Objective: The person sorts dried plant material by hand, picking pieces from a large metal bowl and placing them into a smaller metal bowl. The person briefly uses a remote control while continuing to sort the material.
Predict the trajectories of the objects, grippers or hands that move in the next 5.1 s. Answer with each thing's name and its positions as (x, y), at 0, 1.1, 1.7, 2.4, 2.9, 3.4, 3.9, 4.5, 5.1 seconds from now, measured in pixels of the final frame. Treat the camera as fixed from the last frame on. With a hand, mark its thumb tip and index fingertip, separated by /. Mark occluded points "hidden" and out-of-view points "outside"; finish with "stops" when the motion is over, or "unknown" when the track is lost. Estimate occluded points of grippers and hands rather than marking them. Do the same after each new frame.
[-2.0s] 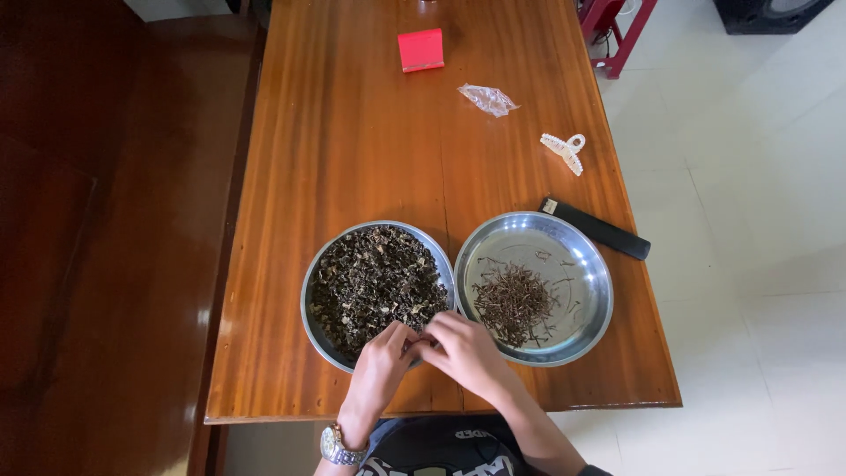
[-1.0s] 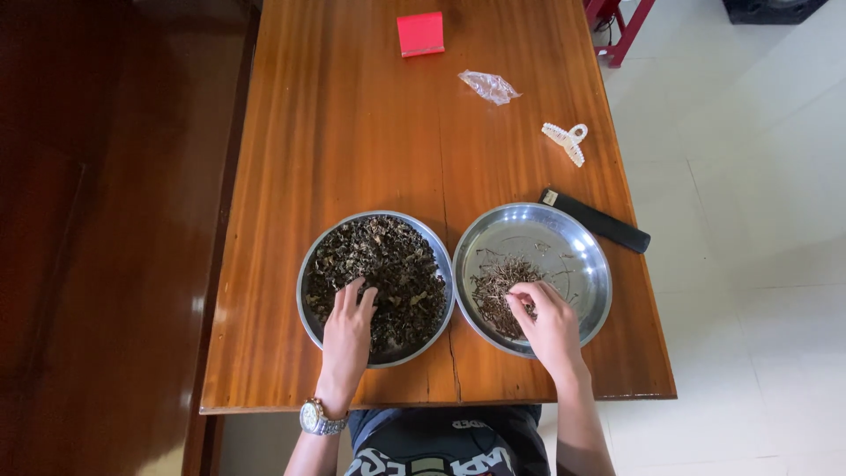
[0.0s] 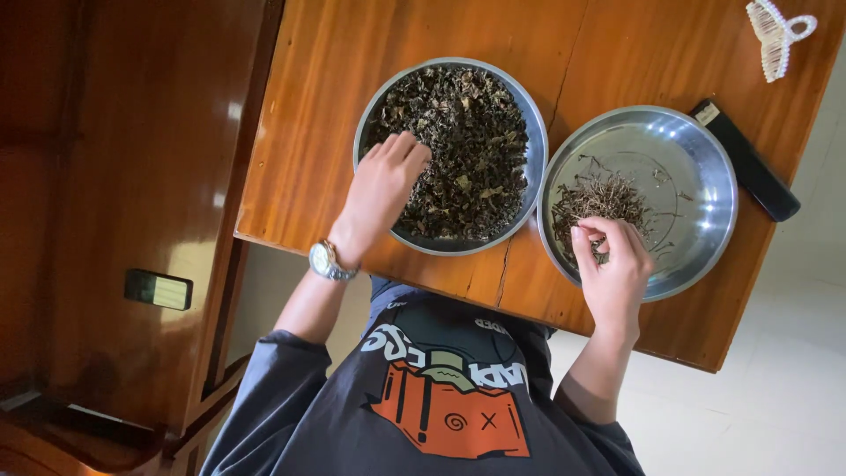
left hand: (424, 160)/(423, 162) (440, 153)/(430, 152) (443, 158)/(427, 158) (424, 155)/(431, 150) (446, 156)/(434, 155) (442, 164)/(446, 143) (435, 161)/(438, 152) (444, 154)/(444, 150) (441, 163)/(439, 155)

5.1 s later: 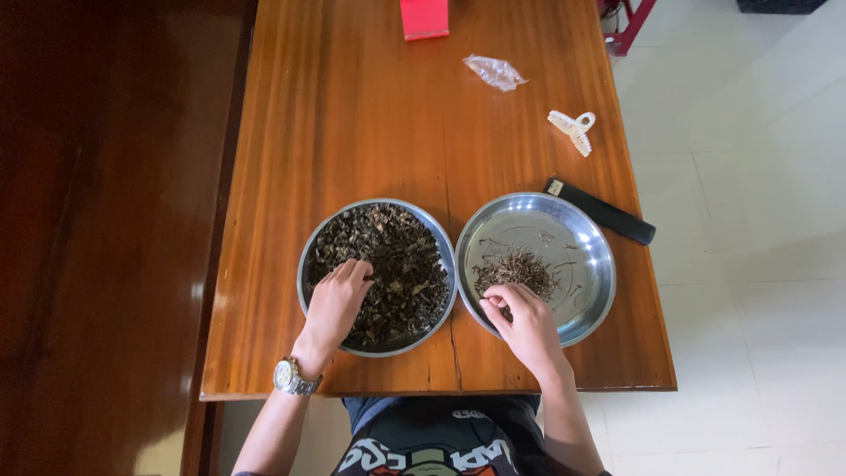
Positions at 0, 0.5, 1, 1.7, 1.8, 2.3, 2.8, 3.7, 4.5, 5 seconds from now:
left hand: (372, 282)/(368, 277) (367, 269)/(359, 279) (371, 268)/(372, 250) (375, 267)/(373, 261) (375, 266)/(372, 261) (378, 271)/(391, 251) (358, 268)/(373, 257) (369, 276)/(368, 258) (360, 270)/(363, 273) (392, 295)/(392, 298)
right hand: (485, 303)/(486, 302) (492, 304)/(495, 299) (493, 301)/(492, 299) (491, 299)/(492, 301) (491, 300)/(491, 301) (491, 300)/(492, 301) (487, 304)/(492, 302) (485, 302)/(492, 298) (490, 299)/(492, 298) (460, 304)/(457, 301)

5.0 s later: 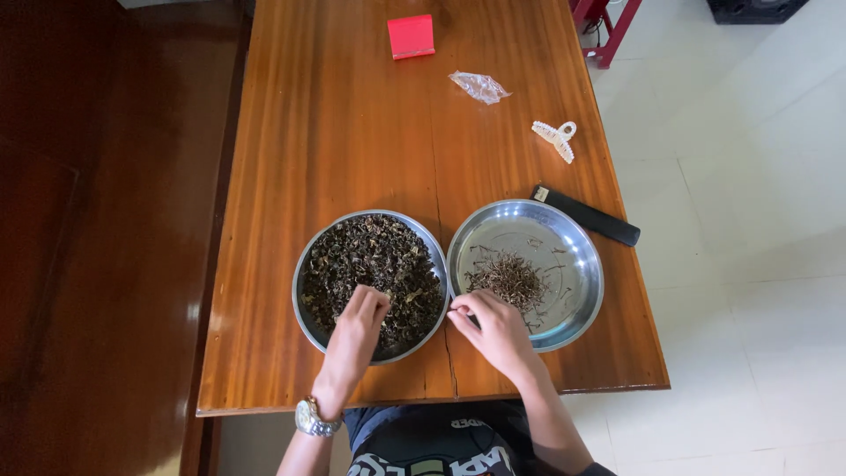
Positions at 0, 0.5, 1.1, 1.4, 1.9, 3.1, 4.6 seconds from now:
left hand: (387, 306)/(388, 309) (403, 323)/(399, 320) (414, 321)/(407, 320) (382, 298)/(376, 308) (366, 269)/(373, 264) (360, 274)/(377, 261) (366, 296)/(360, 300)
right hand: (454, 313)/(452, 310) (407, 319)/(412, 314) (437, 311)/(438, 310) (495, 293)/(498, 288) (504, 297)/(506, 293) outside (448, 302)/(450, 300)

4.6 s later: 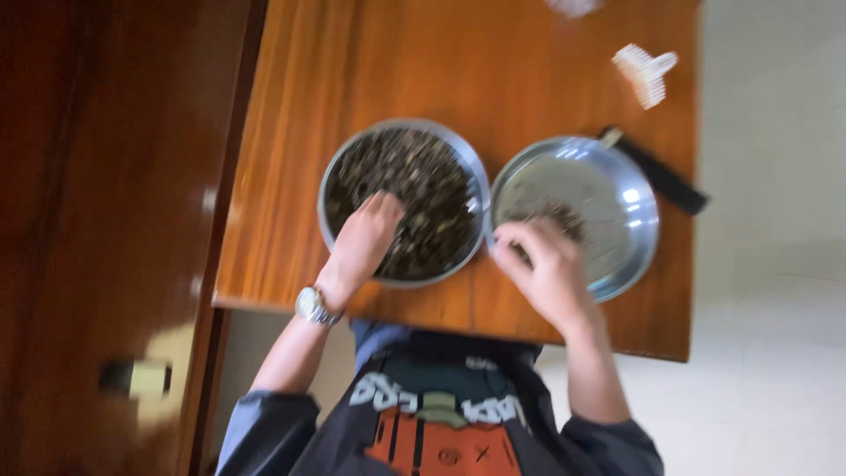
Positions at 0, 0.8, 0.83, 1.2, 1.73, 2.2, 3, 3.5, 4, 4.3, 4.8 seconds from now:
left hand: (399, 216)/(393, 220) (408, 233)/(393, 235) (408, 233)/(393, 235) (411, 234)/(396, 234) (413, 235)/(398, 234) (411, 232)/(397, 232) (415, 229)/(416, 229) (418, 232)/(417, 231) (418, 216)/(408, 202) (394, 205)/(395, 185) (395, 202)/(392, 197)
right hand: (496, 241)/(498, 239) (417, 182)/(419, 178) (414, 183)/(416, 179) (398, 185)/(400, 179) (400, 181)/(401, 179) (415, 191)/(419, 198) (424, 225)/(424, 228) (431, 232)/(433, 222) (470, 231)/(467, 234) (531, 231)/(528, 230) (545, 231)/(545, 234)

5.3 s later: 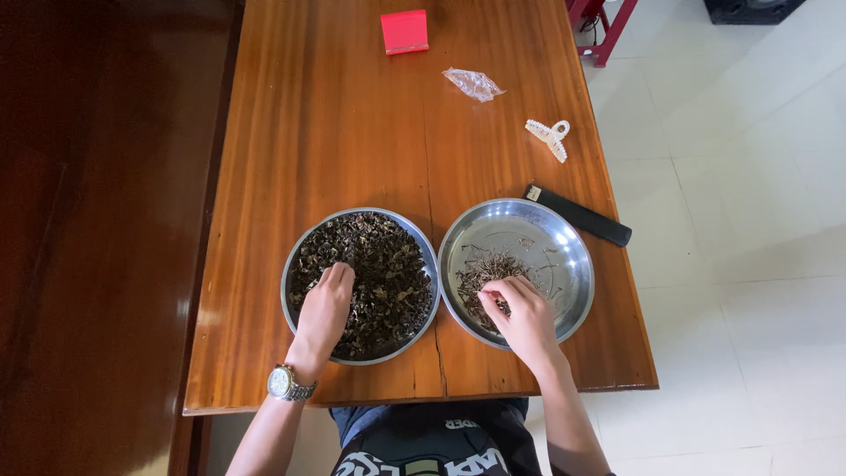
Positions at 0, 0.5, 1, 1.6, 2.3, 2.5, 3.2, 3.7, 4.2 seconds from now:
left hand: (348, 283)/(349, 283) (357, 271)/(357, 275) (365, 256)/(362, 254) (341, 275)/(337, 272) (345, 268)/(346, 275) (348, 269)/(347, 271) (384, 294)/(383, 292) (376, 304)/(374, 307) (358, 300)/(356, 300)
right hand: (484, 292)/(484, 296) (482, 294)/(482, 297) (477, 300)/(482, 301) (472, 298)/(474, 299) (471, 301)/(475, 301) (474, 300)/(475, 302) (414, 303)/(410, 294) (384, 304)/(384, 308) (407, 297)/(408, 303)

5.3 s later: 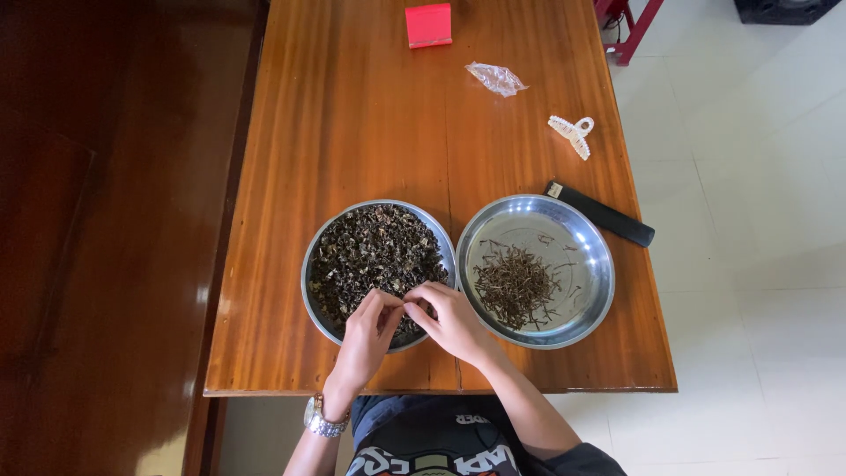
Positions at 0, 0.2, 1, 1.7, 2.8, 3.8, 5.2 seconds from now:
black remote control: (600, 214) (600, 214) (600, 214) (600, 214) (595, 212) (612, 187) (644, 110)
left hand: (400, 308)/(401, 311) (403, 312)/(399, 311) (374, 301)/(374, 268) (364, 262)/(366, 256) (354, 284)/(364, 279) (364, 293)/(371, 289) (370, 297)/(372, 288)
right hand: (406, 303)/(404, 304) (407, 306)/(405, 307) (421, 301)/(421, 297) (438, 304)/(440, 300) (604, 231)/(608, 228) (608, 190)/(611, 194) (656, 120)/(648, 132)

